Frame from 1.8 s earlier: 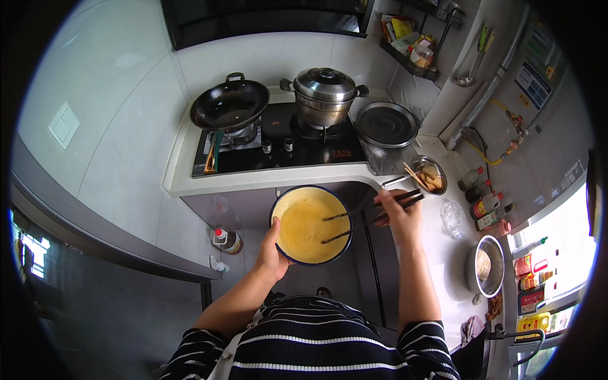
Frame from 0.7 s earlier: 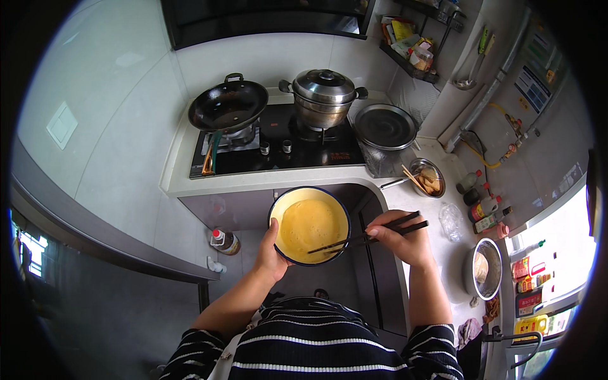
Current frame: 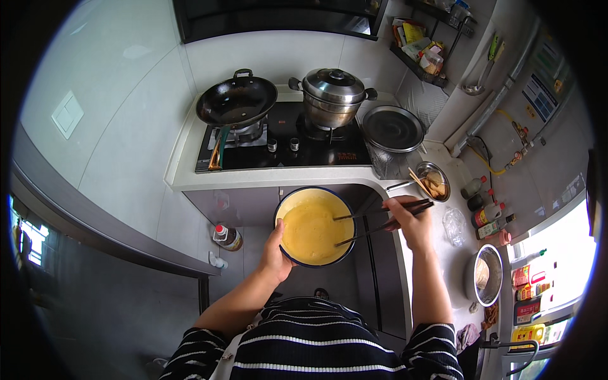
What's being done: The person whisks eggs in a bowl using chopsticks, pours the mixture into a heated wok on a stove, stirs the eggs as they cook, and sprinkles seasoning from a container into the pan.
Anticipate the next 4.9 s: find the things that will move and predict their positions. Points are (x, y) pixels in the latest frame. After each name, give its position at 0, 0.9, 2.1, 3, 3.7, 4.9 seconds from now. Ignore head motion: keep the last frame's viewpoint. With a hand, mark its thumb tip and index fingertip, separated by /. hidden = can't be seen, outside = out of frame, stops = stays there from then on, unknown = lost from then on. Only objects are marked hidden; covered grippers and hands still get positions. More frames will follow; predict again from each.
yellow enamel bowl with dark rim: (315, 226) (312, 229) hidden (305, 223) (303, 223) (293, 221)
pair of black chopsticks: (384, 217) (358, 217) (368, 200) (365, 203) (366, 203) (347, 216)
right hand: (391, 199)/(388, 201) (368, 195)/(364, 206) (391, 179)/(385, 188) (387, 181)/(381, 189) (394, 183)/(386, 192) (351, 205)/(349, 209)

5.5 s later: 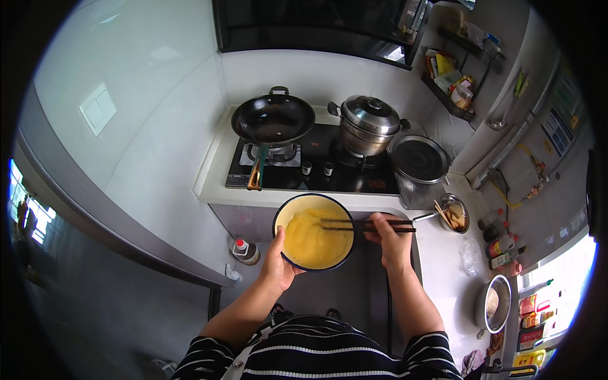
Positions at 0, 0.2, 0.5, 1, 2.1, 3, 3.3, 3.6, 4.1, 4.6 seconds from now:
yellow enamel bowl with dark rim: (313, 232) (291, 210) (261, 166) (252, 124) (248, 116) (272, 105) (260, 109) (260, 106) stops
pair of black chopsticks: (368, 225) (345, 204) (304, 158) (301, 112) (305, 116) (288, 119) (275, 128) (279, 131) (285, 125) (286, 123)
left hand: (277, 226)/(298, 227) (254, 201)/(278, 205) (228, 157)/(251, 166) (234, 114)/(242, 126) (245, 99)/(238, 111) (274, 87)/(262, 95) (261, 87)/(249, 100) (268, 95)/(254, 95) stops
right hand: (372, 217)/(370, 220) (352, 194)/(351, 197) (319, 145)/(318, 150) (308, 104)/(306, 109) (311, 108)/(311, 113) (297, 116)/(295, 118) (283, 125)/(282, 128) (285, 128)/(284, 131) (291, 121)/(291, 123) (290, 117)/(289, 120)

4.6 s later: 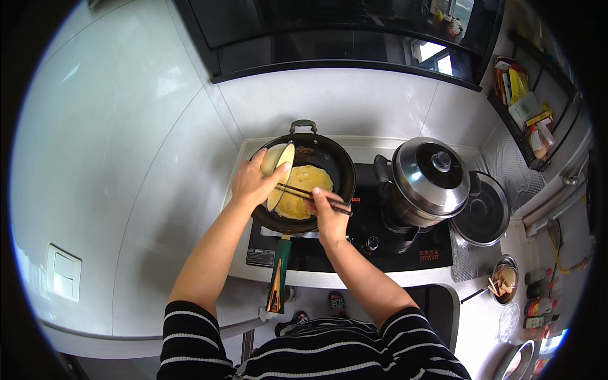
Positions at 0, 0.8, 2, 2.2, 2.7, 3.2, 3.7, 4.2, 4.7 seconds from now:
yellow enamel bowl with dark rim: (277, 173) (253, 180) (246, 195) (243, 200) (250, 191) (236, 200) (232, 203) (235, 206) (263, 186)
pair of black chopsticks: (313, 199) (340, 158) (308, 204) (306, 213) (314, 174) (308, 171) (314, 173) (336, 166) (277, 205)
left hand: (285, 165)/(261, 149) (254, 170)/(234, 164) (221, 176)/(233, 186) (220, 183)/(230, 192) (227, 178)/(234, 187) (222, 190)/(221, 196) (219, 193)/(220, 197) (221, 196)/(222, 201) (266, 183)/(259, 189)
right hand: (318, 190)/(317, 191) (329, 153)/(333, 160) (295, 201)/(308, 207) (300, 204)/(313, 205) (315, 168)/(320, 169) (315, 155)/(320, 160) (319, 153)/(325, 158) (334, 148)/(340, 153) (255, 210)/(258, 202)

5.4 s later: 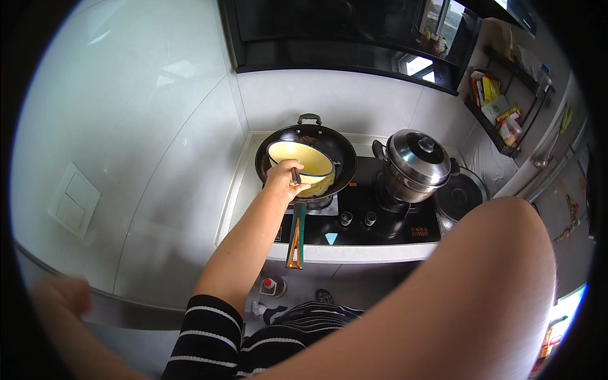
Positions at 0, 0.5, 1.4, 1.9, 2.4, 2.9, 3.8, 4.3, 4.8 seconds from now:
yellow enamel bowl with dark rim: (300, 161) (298, 163) (293, 156) (268, 162) (267, 165) (262, 165) (267, 161) stops
pair of black chopsticks: (295, 175) (296, 172) (298, 174) (331, 172) (334, 141) (342, 141) (344, 141) (344, 145) (347, 148)
left hand: (303, 163)/(301, 163) (300, 171)/(295, 168) (289, 162)/(290, 162) (264, 153)/(250, 165) (263, 156)/(251, 168) (257, 154)/(244, 167) (261, 149)/(247, 160) stops
right hand: (170, 350)/(107, 325) outside (292, 184)/(289, 168) (329, 165)/(331, 165) (336, 134)/(340, 140) (342, 135)/(344, 142) (341, 135)/(344, 142) (340, 139)/(343, 146) (348, 136)/(352, 142)

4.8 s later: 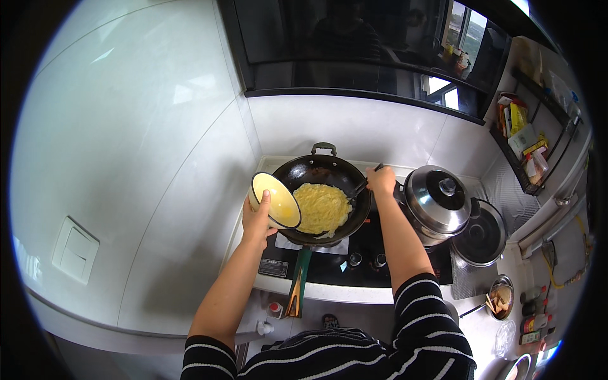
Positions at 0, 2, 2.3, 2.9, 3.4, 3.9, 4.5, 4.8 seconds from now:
yellow enamel bowl with dark rim: (275, 201) (297, 183) (313, 182) (302, 190) (313, 188) (299, 182) (276, 191) (260, 198)
pair of black chopsticks: (364, 184) (347, 195) (354, 200) (353, 200) (350, 213) (345, 215) (350, 208) (327, 217)
left hand: (268, 190)/(256, 194) (300, 215)/(281, 172) (312, 216)/(297, 170) (303, 205)/(283, 175) (317, 217)/(300, 178) (304, 192)/(281, 171) (254, 174)/(264, 189) (226, 194)/(247, 201)
right hand: (366, 172)/(370, 178) (346, 187)/(352, 189) (351, 192)/(355, 194) (359, 191)/(360, 194) (363, 210)/(358, 211) (361, 214)/(357, 215) (361, 206)/(359, 206) (334, 207)/(336, 210)

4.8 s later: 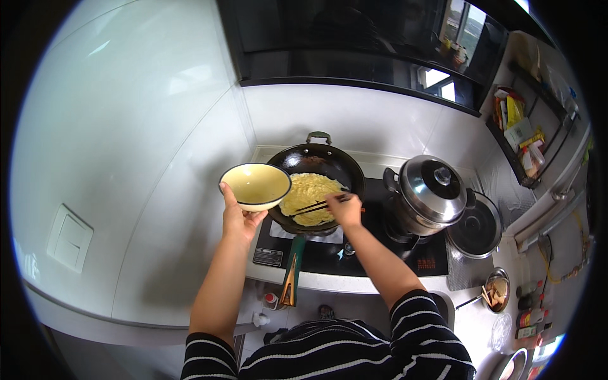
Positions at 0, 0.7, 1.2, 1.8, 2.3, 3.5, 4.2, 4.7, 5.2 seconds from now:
yellow enamel bowl with dark rim: (255, 186) (242, 193) (225, 227) (215, 240) (211, 240) (224, 260) (228, 263) stops
pair of black chopsticks: (321, 205) (336, 187) (332, 188) (327, 192) (319, 188) (339, 189) (318, 193) (325, 180) (327, 176)
left hand: (221, 182)/(242, 190) (206, 206)/(240, 201) (197, 243)/(228, 234) (188, 255)/(217, 244) (193, 255)/(218, 243) (189, 267)/(213, 252) stops
right hand: (328, 195)/(330, 199) (337, 172)/(341, 176) (332, 176)/(335, 179) (336, 172)/(340, 178) (324, 174)/(329, 178) (341, 171)/(346, 175) (322, 178)/(326, 181) (328, 170)/(331, 174) (331, 166)/(334, 173)

